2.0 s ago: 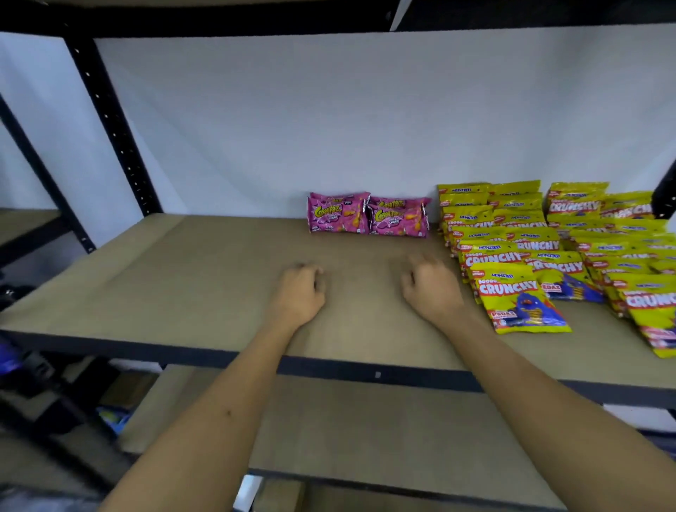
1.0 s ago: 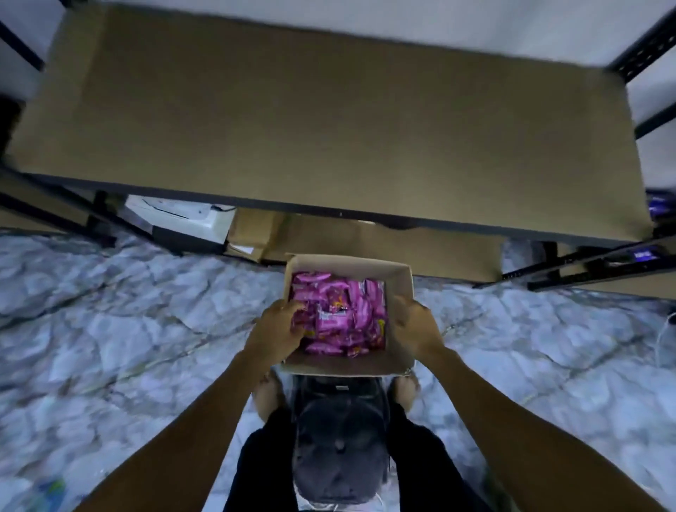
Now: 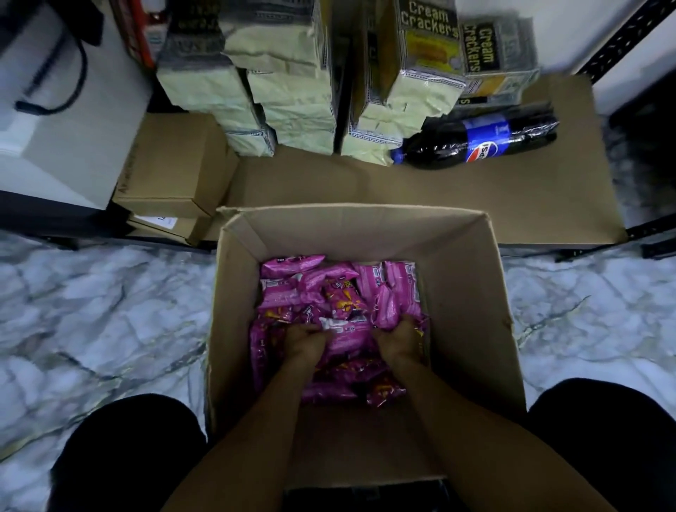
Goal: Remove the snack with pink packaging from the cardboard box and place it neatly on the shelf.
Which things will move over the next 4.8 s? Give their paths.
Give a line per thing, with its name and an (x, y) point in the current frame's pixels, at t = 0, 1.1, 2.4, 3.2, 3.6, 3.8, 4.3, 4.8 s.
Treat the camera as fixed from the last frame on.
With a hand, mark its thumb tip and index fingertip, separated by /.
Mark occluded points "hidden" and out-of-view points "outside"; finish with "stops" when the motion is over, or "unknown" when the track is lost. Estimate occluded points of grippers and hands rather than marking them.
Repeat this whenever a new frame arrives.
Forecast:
pink Corntoz snack packet: hidden (353, 409) outside (331, 502) outside outside hidden hidden
pink Corntoz snack packet: (387, 309) (379, 330) (393, 361) (398, 352) (385, 361) (388, 357) (391, 341) hidden
left hand: (337, 334)/(326, 329) (353, 349)/(336, 324) (297, 339)/(291, 334) (321, 368)/(320, 332) (320, 353)/(313, 339) (326, 359)/(301, 309) (313, 348)/(302, 319) unknown
right hand: (369, 332)/(386, 321) (379, 336)/(391, 320) (407, 366)/(395, 346) (413, 355)/(400, 335) (396, 356)/(387, 334) (391, 347)/(385, 322) (398, 332)/(390, 307) outside/(652, 324)

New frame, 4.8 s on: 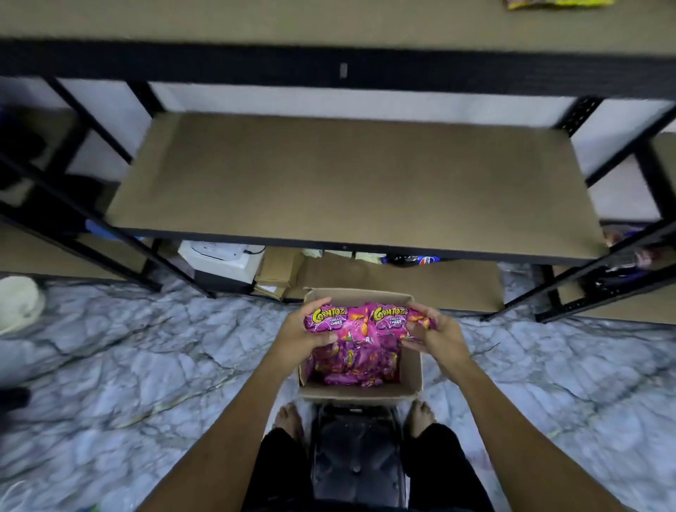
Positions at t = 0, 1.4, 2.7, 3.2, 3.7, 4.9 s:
left hand: (341, 341)/(336, 301) outside outside outside (295, 87)/(289, 20) (334, 345)/(336, 347)
right hand: (405, 326)/(405, 305) outside outside outside (379, 94)/(383, 25) (372, 350)/(371, 345)

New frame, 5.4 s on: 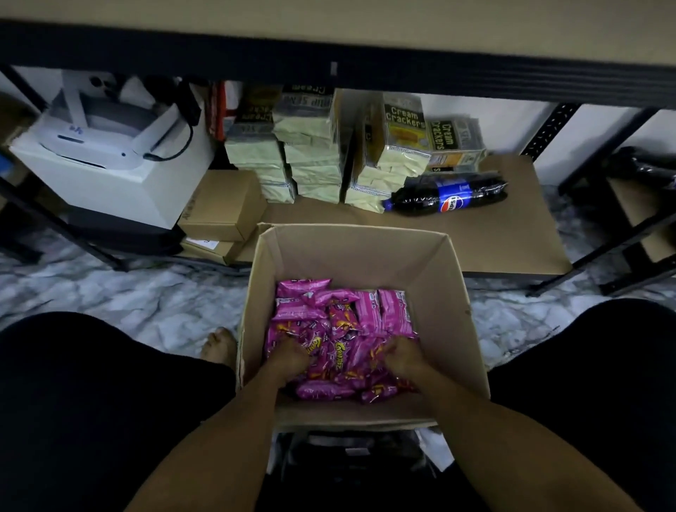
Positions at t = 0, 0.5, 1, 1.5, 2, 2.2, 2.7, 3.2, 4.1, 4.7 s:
pink Corntoz snack packet: (323, 390) (323, 383) (313, 351) (329, 323) (322, 318) (325, 318) (311, 333) (312, 322) (299, 316) (296, 94)
pink Corntoz snack packet: hidden hidden (366, 322) (374, 316) (367, 310) (371, 313) (349, 321) (362, 317) (349, 309) (440, 108)
left hand: (311, 357)/(305, 359) (329, 372)/(317, 372) (305, 346)/(302, 335) (303, 313)/(302, 332) (324, 361)/(330, 318) (327, 351)/(326, 311) (291, 343)/(302, 334) (291, 329)/(302, 319) (301, 320)/(297, 311) (307, 201)/(299, 161)
right hand: (384, 360)/(379, 365) (357, 364)/(366, 361) (375, 333)/(373, 318) (379, 321)/(393, 312) (375, 329)/(388, 341) (371, 322)/(386, 351) (359, 336)/(364, 323) (377, 327)/(371, 308) (358, 315)/(354, 301) (434, 202)/(424, 173)

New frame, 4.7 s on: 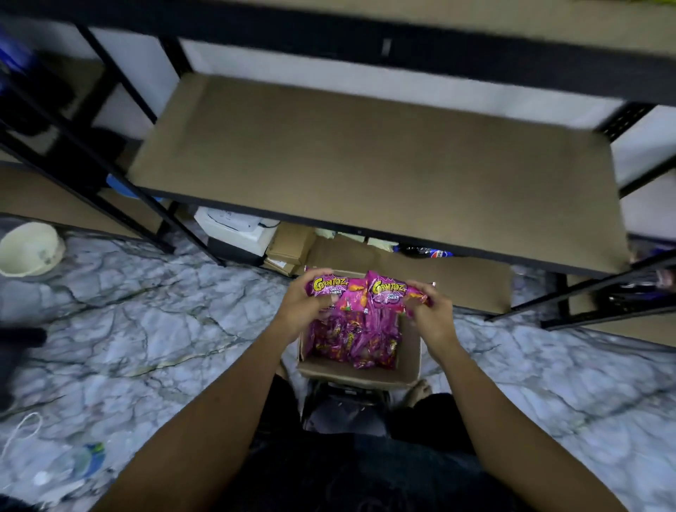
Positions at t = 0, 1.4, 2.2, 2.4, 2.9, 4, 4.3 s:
pink Corntoz snack packet: (336, 289) outside outside outside hidden hidden hidden
pink Corntoz snack packet: (396, 292) outside outside outside hidden hidden hidden
left hand: (337, 301)/(336, 275) outside outside outside outside (334, 322)/(335, 322) (327, 324)/(332, 323)
right hand: (403, 300)/(402, 281) outside outside outside outside (372, 341)/(369, 341) (359, 350)/(361, 342)

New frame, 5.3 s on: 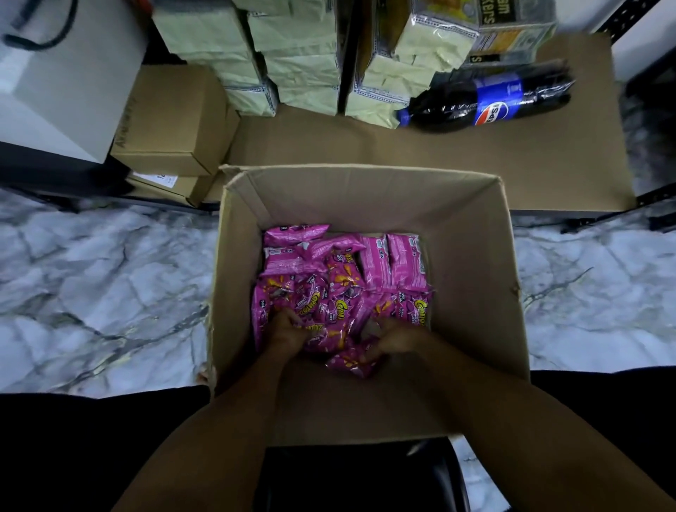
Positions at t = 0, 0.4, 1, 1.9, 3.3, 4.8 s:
pink Corntoz snack packet: (322, 336) (320, 342) (320, 335) (305, 332) hidden hidden
pink Corntoz snack packet: (354, 360) (354, 358) (372, 330) (375, 310) hidden hidden
left hand: (316, 336)/(301, 324) (317, 340)/(296, 312) (317, 329)/(320, 315) (307, 342)/(299, 315) unknown
right hand: (366, 362)/(369, 330) (365, 356)/(372, 334) (375, 321)/(388, 301) (369, 336)/(370, 302) unknown

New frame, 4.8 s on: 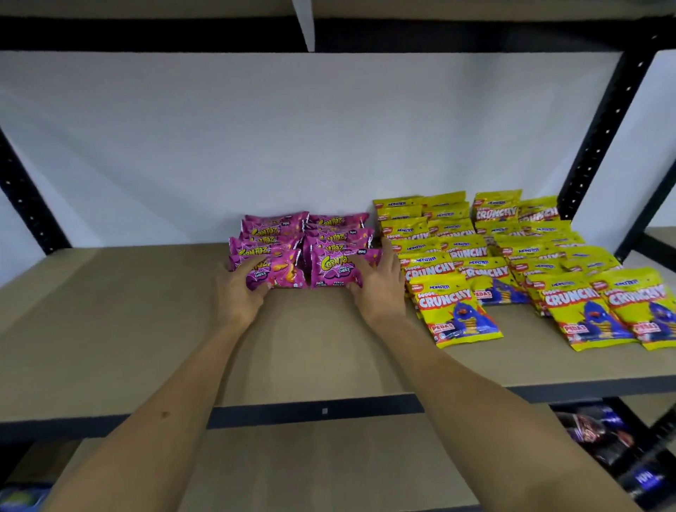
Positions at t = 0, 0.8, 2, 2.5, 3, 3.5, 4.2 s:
pink Corntoz snack packet: (271, 270) (286, 252) hidden hidden hidden hidden hidden
pink Corntoz snack packet: (342, 267) (353, 256) hidden hidden hidden hidden hidden
left hand: (272, 285)/(266, 256) (288, 304)/(280, 275) outside outside outside outside outside
right hand: (351, 283)/(355, 256) (371, 278)/(377, 249) outside outside outside outside outside

